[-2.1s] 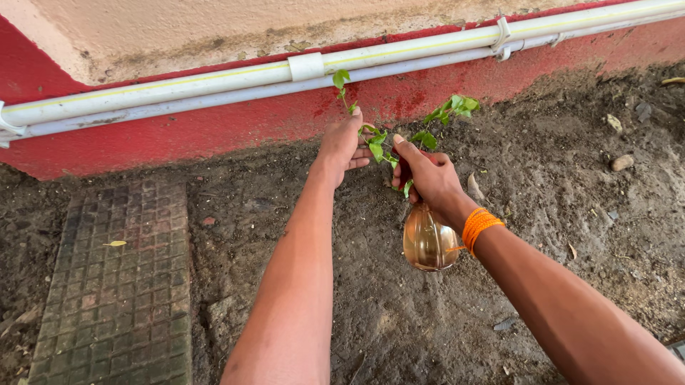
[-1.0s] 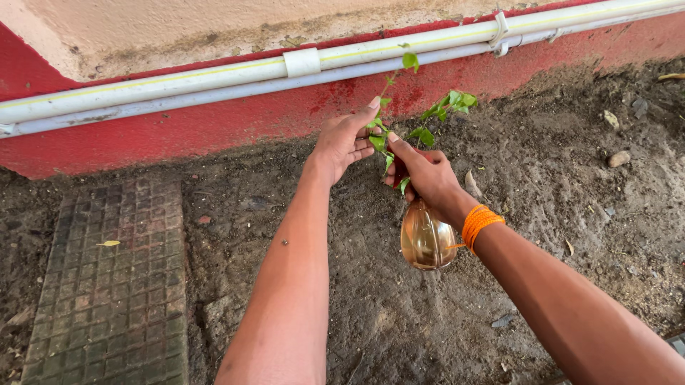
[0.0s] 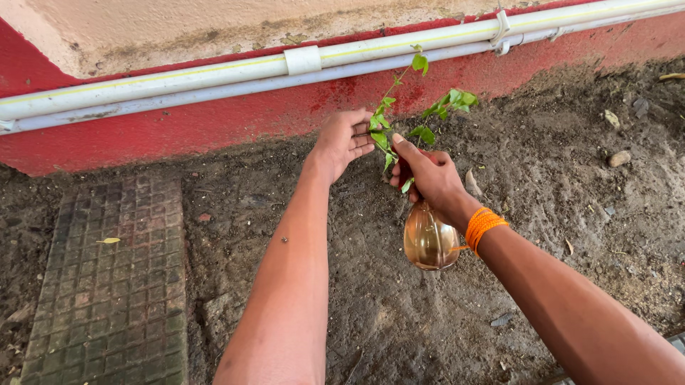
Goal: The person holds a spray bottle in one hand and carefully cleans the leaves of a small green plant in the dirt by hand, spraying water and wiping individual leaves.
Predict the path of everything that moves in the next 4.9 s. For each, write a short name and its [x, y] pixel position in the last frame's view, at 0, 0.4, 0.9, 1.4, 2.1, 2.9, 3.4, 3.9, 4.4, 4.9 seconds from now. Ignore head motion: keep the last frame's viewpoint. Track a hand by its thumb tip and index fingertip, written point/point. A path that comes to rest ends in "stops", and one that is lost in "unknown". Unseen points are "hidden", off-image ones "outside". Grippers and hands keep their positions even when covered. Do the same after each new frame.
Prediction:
amber spray bottle with red trigger: [428, 226] [428, 227] [431, 230] [441, 227] [442, 230] [447, 221] [448, 227] [451, 227] [453, 229] [447, 240]
left hand: [363, 109]/[377, 118] [364, 141]/[372, 119] [375, 142]/[374, 126] [403, 126]/[385, 140] [396, 134]/[397, 143] [380, 142]/[384, 143] [380, 145]/[387, 144] [381, 147]/[371, 145] [381, 146]/[378, 144] [382, 144]/[384, 144]
right hand: [397, 136]/[396, 171] [398, 138]/[397, 174] [408, 143]/[404, 180] [436, 143]/[426, 177] [431, 145]/[423, 179] [413, 135]/[416, 169] [407, 145]/[413, 182] [416, 142]/[419, 175] [411, 146]/[419, 180] [411, 155]/[415, 190]

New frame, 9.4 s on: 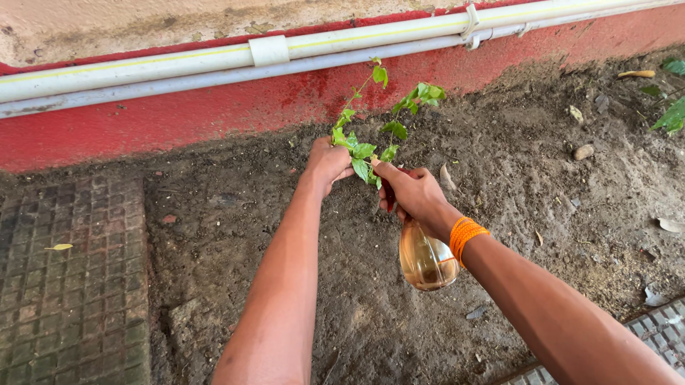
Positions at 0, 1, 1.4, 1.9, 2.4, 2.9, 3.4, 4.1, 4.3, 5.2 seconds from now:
amber spray bottle with red trigger: [426, 245] [423, 246] [421, 246] [424, 243] [425, 245] [441, 238] [457, 238] [462, 233] [468, 228] [471, 218]
left hand: [350, 152]/[353, 141] [356, 164]/[351, 151] [353, 161]/[349, 156] [355, 170]/[358, 148] [354, 150]/[356, 152] [355, 152]/[358, 156] [415, 114]/[403, 100] [416, 136]/[435, 116] [412, 132]/[431, 111] [435, 104]/[434, 107]
right hand: [376, 162]/[386, 198] [376, 165]/[383, 199] [374, 168]/[382, 201] [373, 165]/[382, 200] [392, 155]/[396, 190] [414, 149]/[416, 181] [441, 147]/[438, 181] [453, 142]/[441, 176] [458, 133]/[446, 171] [453, 115]/[444, 156]

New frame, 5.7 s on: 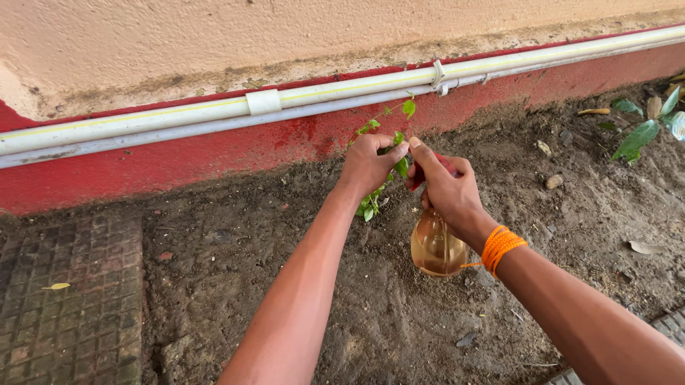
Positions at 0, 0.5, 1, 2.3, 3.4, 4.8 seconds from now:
amber spray bottle with red trigger: [439, 232] [435, 231] [433, 236] [429, 240] [436, 244] [440, 249]
left hand: [405, 147]/[403, 154] [405, 149]/[396, 161] [400, 132]/[403, 140] [388, 128]/[399, 138] [394, 143]/[395, 135] [386, 145]/[392, 140]
right hand: [414, 142]/[411, 179] [415, 142]/[409, 176] [411, 149]/[404, 179] [399, 155]/[398, 188] [413, 155]/[409, 190] [415, 161]/[412, 195]

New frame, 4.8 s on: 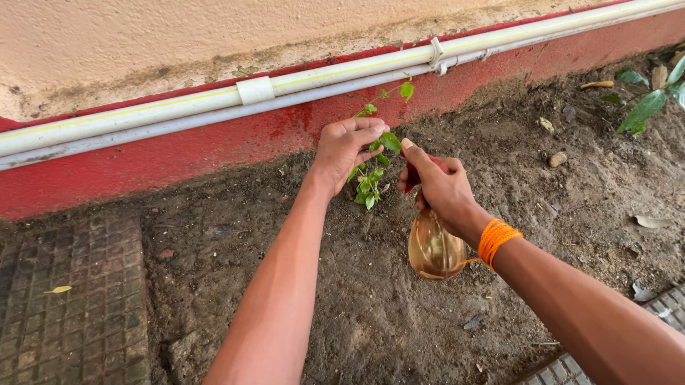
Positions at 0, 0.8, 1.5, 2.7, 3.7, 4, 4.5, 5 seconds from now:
amber spray bottle with red trigger: [436, 234] [442, 233] [441, 232] [433, 220] [432, 217] [429, 214] [430, 207] [430, 205]
left hand: [377, 130]/[383, 124] [366, 127]/[378, 120] [376, 140]/[379, 128] [392, 113]/[389, 121] [385, 131]/[384, 119] [385, 128]/[385, 119] [381, 111]/[387, 119] [381, 115]/[386, 116]
right hand: [406, 145]/[405, 180] [409, 142]/[405, 170] [415, 145]/[414, 175] [414, 141]/[409, 175] [416, 133]/[407, 166] [410, 132]/[404, 166] [407, 121]/[404, 157] [411, 117]/[405, 155]

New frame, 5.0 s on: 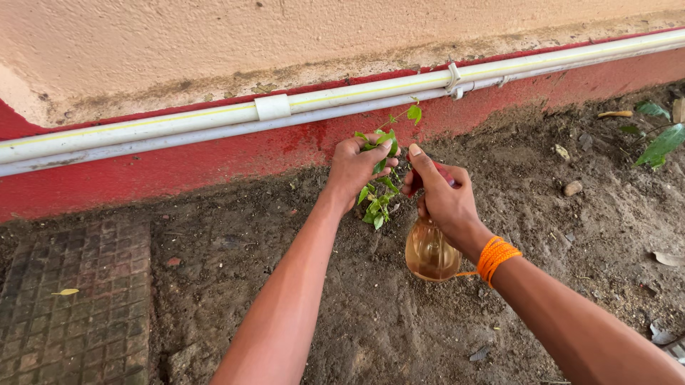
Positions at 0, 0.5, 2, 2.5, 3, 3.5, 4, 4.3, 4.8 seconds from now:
amber spray bottle with red trigger: [433, 237] [432, 235] [434, 259] [437, 259] [436, 256] [437, 253] [433, 262] stops
left hand: [387, 143]/[392, 143] [385, 139]/[391, 144] [378, 141]/[385, 148] [377, 142]/[384, 149] [378, 144]/[385, 151] [379, 143]/[386, 149] [377, 143]/[383, 146] [376, 138]/[379, 138] [368, 162]/[381, 140]
right hand: [416, 149]/[409, 185] [414, 151]/[407, 187] [393, 175]/[398, 212] [386, 180]/[396, 217] [395, 172]/[401, 210] [399, 168]/[404, 207] [392, 178]/[397, 214] [390, 186]/[395, 221] [392, 188]/[397, 219]

